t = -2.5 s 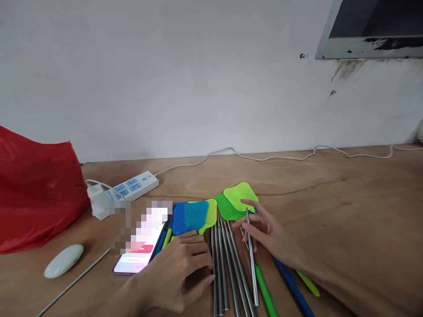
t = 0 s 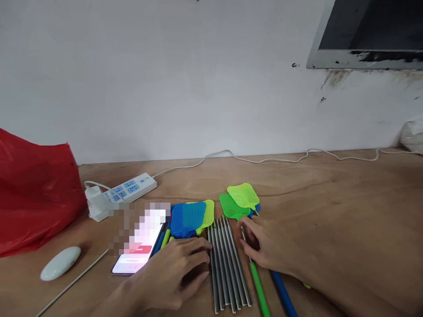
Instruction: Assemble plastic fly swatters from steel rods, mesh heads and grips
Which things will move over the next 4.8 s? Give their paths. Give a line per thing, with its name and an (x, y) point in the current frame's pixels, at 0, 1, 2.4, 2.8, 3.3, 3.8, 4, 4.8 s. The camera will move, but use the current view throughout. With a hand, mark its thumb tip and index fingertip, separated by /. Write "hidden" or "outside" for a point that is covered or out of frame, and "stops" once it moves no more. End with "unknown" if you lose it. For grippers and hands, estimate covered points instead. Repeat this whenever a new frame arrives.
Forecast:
steel rod: (239, 262) (239, 262) (244, 254) (266, 215) (263, 231) (250, 244) (247, 255) (245, 260)
green fly swatter: (250, 254) (256, 246) (251, 246) stops
left hand: (205, 274)/(212, 275) (203, 276)/(214, 276) (204, 280)/(218, 271) (203, 282)/(216, 273) (204, 280)/(216, 270) stops
right hand: (245, 241)/(240, 234) (249, 232)/(243, 232) (252, 296)/(227, 248) (285, 215)/(260, 221) (259, 229)/(255, 245) (244, 243)/(239, 247) (241, 307)/(238, 262) (240, 255)/(242, 258)

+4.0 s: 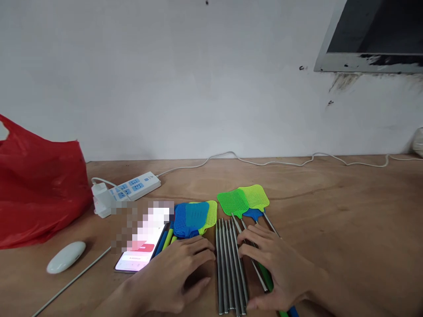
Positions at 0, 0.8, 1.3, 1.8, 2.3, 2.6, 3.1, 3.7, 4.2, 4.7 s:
steel rod: (251, 258) (250, 263) (245, 267) stops
lime yellow mesh head: (255, 196) (255, 196) (255, 196) (255, 196) (259, 188) (246, 177) (241, 188) (236, 196) (217, 239) (217, 232)
lime yellow grip: (308, 285) (308, 285) (308, 285) (308, 285) (298, 276) (304, 273) (323, 290) hidden (323, 306) (325, 303)
steel rod: (276, 232) (276, 232) hidden hidden hidden (272, 224) (281, 238) (282, 247) (286, 281) (284, 273)
left hand: (208, 283)/(220, 273) (206, 281)/(222, 272) (207, 282)/(220, 273) (208, 281)/(219, 274) (205, 285)/(220, 272) (205, 285)/(219, 272) (206, 284)/(217, 272) (198, 237)/(207, 221) (201, 235)/(202, 237) (197, 226)/(199, 207)
right hand: (244, 312)/(241, 265) (243, 258)/(245, 261) (254, 231)/(251, 228) (271, 221)/(266, 217) (272, 218)/(267, 217) (255, 210)/(264, 206) (261, 212)/(260, 221) (259, 217)/(255, 229) (244, 256)/(243, 287) (245, 245)/(242, 270)

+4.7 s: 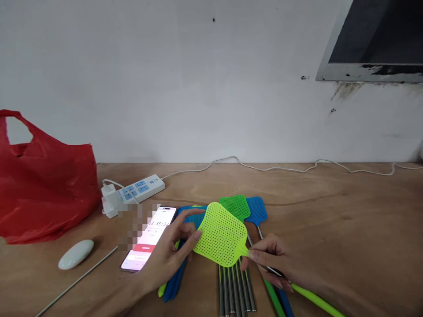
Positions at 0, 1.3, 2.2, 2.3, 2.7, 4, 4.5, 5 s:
lime yellow mesh head: (220, 234) (214, 241) (194, 215) (197, 216) (203, 213) stops
lime yellow grip: (318, 301) hidden (320, 297) (318, 292) (312, 290) (228, 263) (223, 283) (235, 268)
steel rod: (284, 278) hidden (281, 259) (280, 254) (280, 249) (266, 252) (262, 267) (272, 259)
left hand: (200, 229)/(203, 210) (208, 233)/(197, 249) (194, 195)/(179, 210) (194, 198)/(183, 207) (208, 223)/(211, 212) (235, 262)/(233, 274) (226, 282)/(217, 314) (202, 243)/(198, 218)
right hand: (247, 249)/(243, 274) (241, 258)/(245, 275) (250, 228)/(251, 251) (250, 223)/(250, 244) (255, 213)/(257, 233) (286, 244)/(276, 245) (280, 258)/(273, 257) (290, 250)/(283, 254)

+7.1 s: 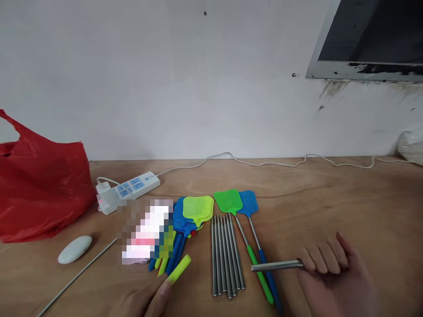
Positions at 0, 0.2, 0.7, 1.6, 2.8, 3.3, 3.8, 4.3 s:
lime yellow grip: (206, 269) (199, 260) (193, 258) (190, 256) (186, 252) (190, 241) stops
steel rod: (294, 264) (283, 268) (285, 275) (267, 258) (255, 246) (253, 233) (227, 241) (241, 255)
right hand: (327, 233)/(339, 274) (310, 235)/(321, 276) (299, 240)/(305, 273) (263, 238)/(258, 246) (252, 236)/(246, 240) (260, 231)/(255, 227) (253, 236)/(251, 239) (269, 241)/(261, 254)

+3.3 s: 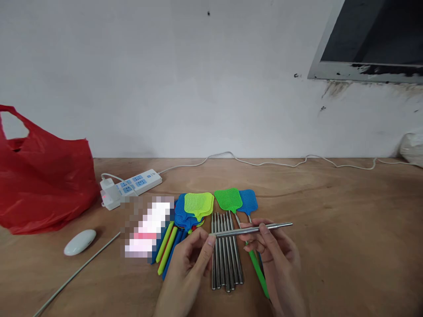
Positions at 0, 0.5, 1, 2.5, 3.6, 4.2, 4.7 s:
steel rod: (251, 230) (227, 236) (241, 249) (231, 241) (215, 248) (214, 239) (209, 242)
left hand: (221, 235)/(211, 259) (192, 233)/(192, 253) (199, 239)/(199, 262) (190, 239)/(194, 242) (207, 246)/(209, 242) (187, 240)/(193, 238) (186, 248)/(187, 240)
right hand: (258, 227)/(254, 224) (252, 233)/(250, 235) (267, 237)/(259, 250) (274, 237)/(271, 239) (270, 230)/(262, 230) (257, 232)/(258, 228) (251, 239)/(254, 230)

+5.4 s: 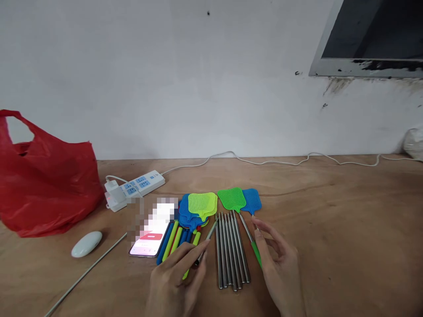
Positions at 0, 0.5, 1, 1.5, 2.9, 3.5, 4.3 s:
green fly swatter: (252, 240) (252, 240) (252, 240) (252, 240) (248, 218) (241, 213) (227, 218)
steel rod: (206, 243) (211, 239) (216, 245) stops
left hand: (206, 254)/(212, 242) (211, 257)/(219, 246) (219, 269)/(225, 246) (214, 282)/(225, 253) (231, 249)/(230, 254) (215, 243)/(219, 246) unknown
right hand: (255, 230)/(251, 221) (255, 232)/(248, 228) (250, 240)/(246, 235) (252, 239)/(247, 227) (261, 204)/(250, 216) (270, 202)/(267, 209) (266, 205)/(269, 207)

